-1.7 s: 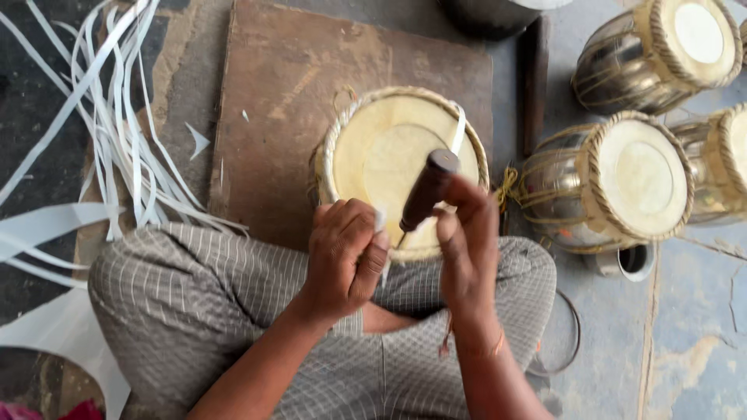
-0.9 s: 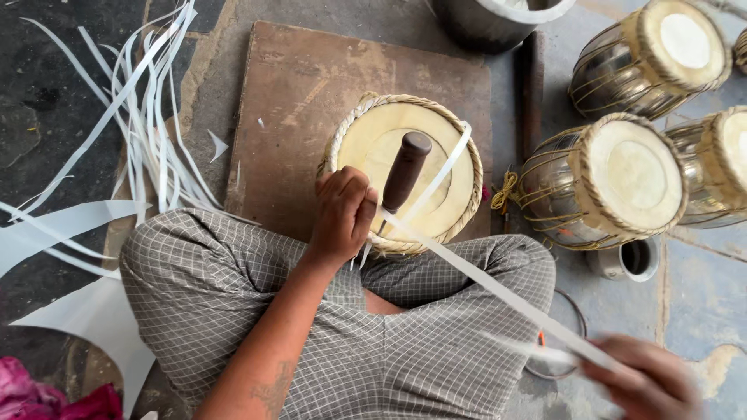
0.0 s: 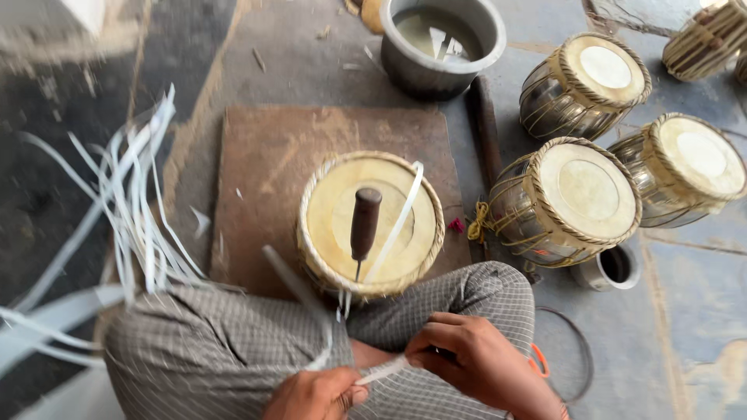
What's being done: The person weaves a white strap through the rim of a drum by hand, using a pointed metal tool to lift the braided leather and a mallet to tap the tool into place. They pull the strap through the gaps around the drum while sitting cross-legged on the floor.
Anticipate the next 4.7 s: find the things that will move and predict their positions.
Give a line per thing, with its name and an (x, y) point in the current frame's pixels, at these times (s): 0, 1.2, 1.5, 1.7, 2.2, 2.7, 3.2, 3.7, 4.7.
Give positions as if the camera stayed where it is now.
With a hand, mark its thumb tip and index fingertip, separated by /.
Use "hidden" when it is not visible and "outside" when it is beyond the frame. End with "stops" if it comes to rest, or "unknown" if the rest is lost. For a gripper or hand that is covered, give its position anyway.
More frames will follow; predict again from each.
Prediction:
awl with wooden handle: (364, 229) (355, 214) (356, 215) (357, 214) (359, 217) (361, 221) (372, 231) (477, 292) outside
white strap: (333, 350) (365, 332) (364, 334) (364, 326) (360, 320) (357, 307) (353, 307) (362, 299) (369, 288)
left hand: (366, 392)/(362, 368) (344, 309)/(344, 301) (349, 310)/(349, 304) (347, 308)/(349, 302) (357, 305)/(355, 301) (355, 296)/(345, 281) (363, 310)/(376, 301) (380, 319)/(385, 295) (361, 326)/(350, 319)
right hand: (405, 365)/(407, 356) (337, 206)/(341, 180) (338, 207)/(342, 180) (339, 207)/(344, 179) (341, 206)/(346, 178) (345, 211)/(353, 174) (378, 198)/(366, 180) (438, 298)/(455, 268) (373, 254)/(389, 250)

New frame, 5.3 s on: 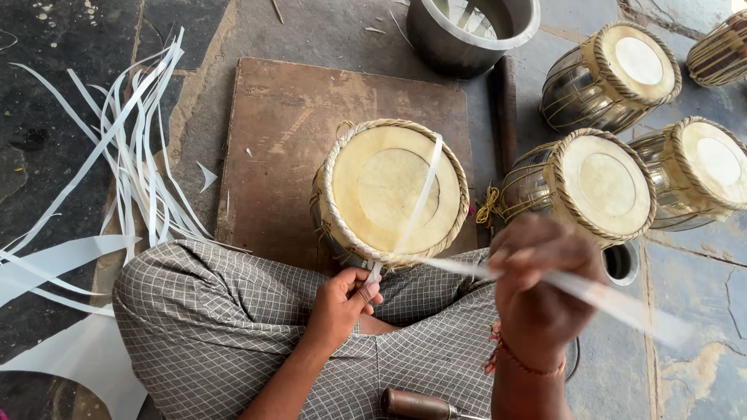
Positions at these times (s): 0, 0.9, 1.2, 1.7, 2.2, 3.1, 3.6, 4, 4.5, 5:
awl with wooden handle: (423, 405) (423, 405) (423, 405) (423, 405) (435, 367) (474, 266) (473, 272) (464, 340) (450, 340) (413, 345)
white strap: (502, 273) (392, 251) (421, 253) (392, 190) (401, 183) (401, 183) (401, 183) (401, 183) (401, 183) (390, 221)
left hand: (379, 285)/(380, 284) (377, 293)/(381, 301) (374, 265)/(380, 270) (371, 268)/(368, 269) (389, 279)/(384, 250) (401, 288)/(393, 270) (402, 289)/(393, 269) (403, 293)/(396, 271) (404, 288)/(394, 269) (392, 169)/(385, 162)
right hand: (511, 260)/(502, 249) (402, 257)/(407, 250) (435, 256)/(444, 247) (485, 193)/(550, 159) (421, 379)/(411, 337) (503, 277)/(528, 268) (504, 286)/(527, 279) (470, 376)/(479, 351) (451, 357)/(452, 323) (423, 349)/(419, 319)

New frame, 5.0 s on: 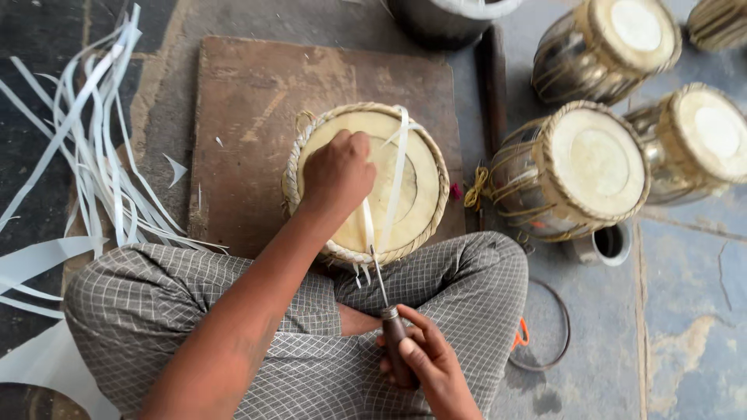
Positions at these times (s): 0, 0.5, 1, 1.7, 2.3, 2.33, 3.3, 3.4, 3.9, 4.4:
awl with wooden handle: (396, 338) (417, 350) (417, 350) (417, 350) (407, 335) (406, 335) (397, 335) (452, 347) (413, 407) (413, 407)
white strap: (366, 210) (421, 252) (402, 233) (380, 238) (342, 110) (340, 110) (336, 108) (378, 251) (378, 188) (456, 342)
left hand: (368, 154)/(360, 146) (389, 230)/(400, 222) (421, 308)/(422, 282) (410, 316)/(400, 308) (362, 244)/(345, 245) (360, 242)/(343, 244) (371, 256)/(358, 250) (373, 262)/(360, 257) (362, 252)/(356, 245) (367, 279)/(355, 251)
right hand: (406, 341)/(403, 310) (437, 279)/(422, 282) (441, 318)/(426, 313) (401, 323)/(407, 322) (387, 315)/(392, 285) (383, 319)/(387, 286) (393, 324)/(379, 302) (428, 348)/(421, 314) (381, 276)/(392, 282) (594, 389)/(557, 373)

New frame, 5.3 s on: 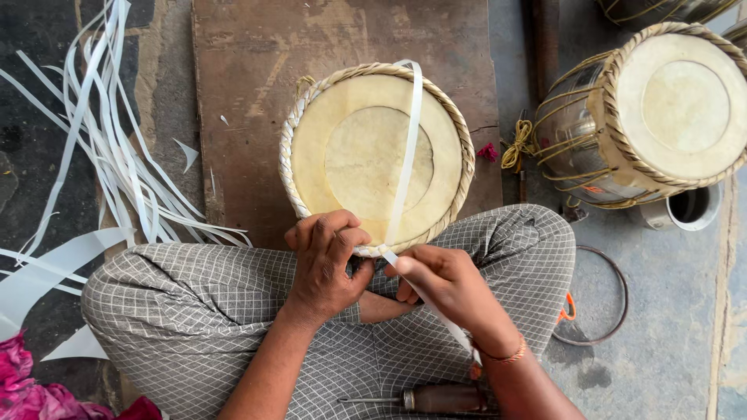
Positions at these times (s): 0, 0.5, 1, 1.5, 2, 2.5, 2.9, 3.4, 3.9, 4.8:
awl with wooden handle: (439, 399) (439, 399) (439, 399) (439, 399) (452, 388) (601, 235) (444, 173) (487, 257) (517, 313) (466, 315)
white strap: (432, 303) (427, 293) (422, 305) (421, 318) stops
left hand: (368, 255)/(366, 237) (367, 260)/(366, 247) (369, 258)/(367, 243) (378, 249)/(372, 232) (399, 253)/(392, 232) (401, 257)/(398, 241) (416, 276)/(396, 256) (426, 292)/(398, 248) (420, 280)/(398, 254) (400, 248)/(395, 239)
right hand: (405, 264)/(400, 281) (395, 272)/(408, 295) (390, 277)/(409, 295) (443, 275)/(450, 265) (463, 414)/(447, 372) (671, 228)/(668, 165) (503, 168)/(504, 128) (360, 158)/(358, 111) (527, 334)/(521, 287) (466, 315)/(463, 275)

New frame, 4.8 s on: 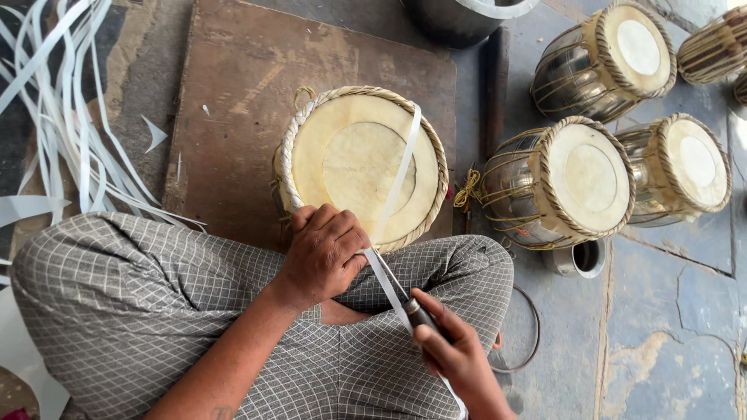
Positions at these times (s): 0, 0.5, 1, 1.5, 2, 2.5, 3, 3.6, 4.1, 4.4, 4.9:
awl with wooden handle: (423, 323) (403, 309) (375, 322) (381, 325) (381, 325) (381, 325) (381, 325) (381, 325) (377, 322) (375, 315) (373, 318)
white strap: (400, 173) (400, 173) (401, 151) (450, 340) (420, 273) (382, 265) (318, 243) (374, 182) (346, 125) (375, 96) (393, 104)
left hand: (369, 258)/(367, 247) (364, 252)/(361, 239) (393, 172)/(377, 160) (375, 247)/(382, 243) (366, 238)/(366, 230) (374, 273)/(371, 266) (372, 303)/(379, 294) (382, 311)/(378, 301) (356, 225)/(341, 221) (349, 226)/(336, 228) (362, 229)/(348, 226)
right hand: (419, 326)/(418, 291) (403, 311)/(394, 281) (383, 311)/(374, 283) (400, 289)/(386, 286) (412, 304)/(391, 303) (386, 319)/(371, 317) (377, 319)/(371, 325) (378, 312)/(366, 317) (383, 307)/(386, 297) (361, 318)/(374, 287) (357, 316)/(363, 292)

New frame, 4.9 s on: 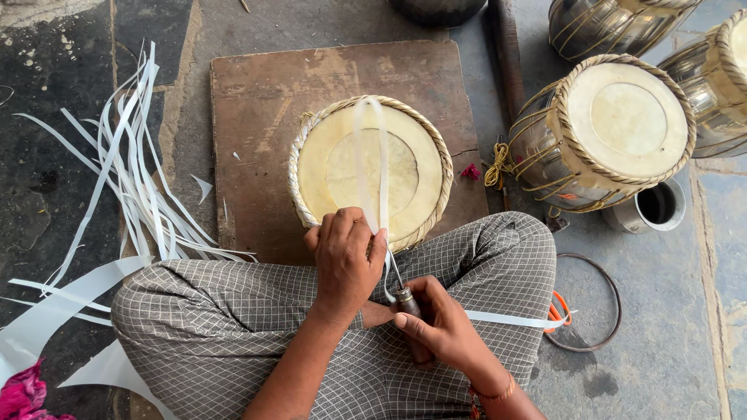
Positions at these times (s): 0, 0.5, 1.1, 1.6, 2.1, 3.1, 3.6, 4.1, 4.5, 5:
tabla drum with partly white braided rim: (370, 175) (374, 181) (369, 174) (372, 176) (373, 183) (381, 159) (363, 167) (370, 169) (377, 177) (375, 178)
awl with wooden handle: (411, 316) (502, 379) (451, 394) (451, 394) (451, 394) (451, 394) (451, 394) (441, 396) (447, 397) (447, 397)
white strap: (490, 317) (490, 317) (490, 317) (490, 317) (490, 317) (449, 318) (421, 193) (433, 207) (428, 257) (422, 261)
white strap: (368, 111) (405, 169) (527, 318) (435, 310) (414, 330) (433, 245) (433, 177) (433, 112) (456, 227) (462, 263)
left hand: (384, 233)/(371, 232) (382, 252)/(373, 247) (375, 240)/(370, 232) (367, 266)/(375, 243) (364, 278)/(370, 267) (404, 206)/(387, 208) (394, 112)/(369, 121) (406, 137)/(381, 142) (402, 231)/(398, 209) (402, 234)/(398, 217)
right hand: (398, 316)/(402, 292) (483, 394)/(468, 366) (549, 308)/(538, 314) (425, 271)/(424, 274) (389, 300)/(402, 315) (463, 131)/(428, 153) (474, 263)/(474, 255) (445, 406)/(432, 375) (459, 196)/(457, 202) (431, 219)/(438, 240)

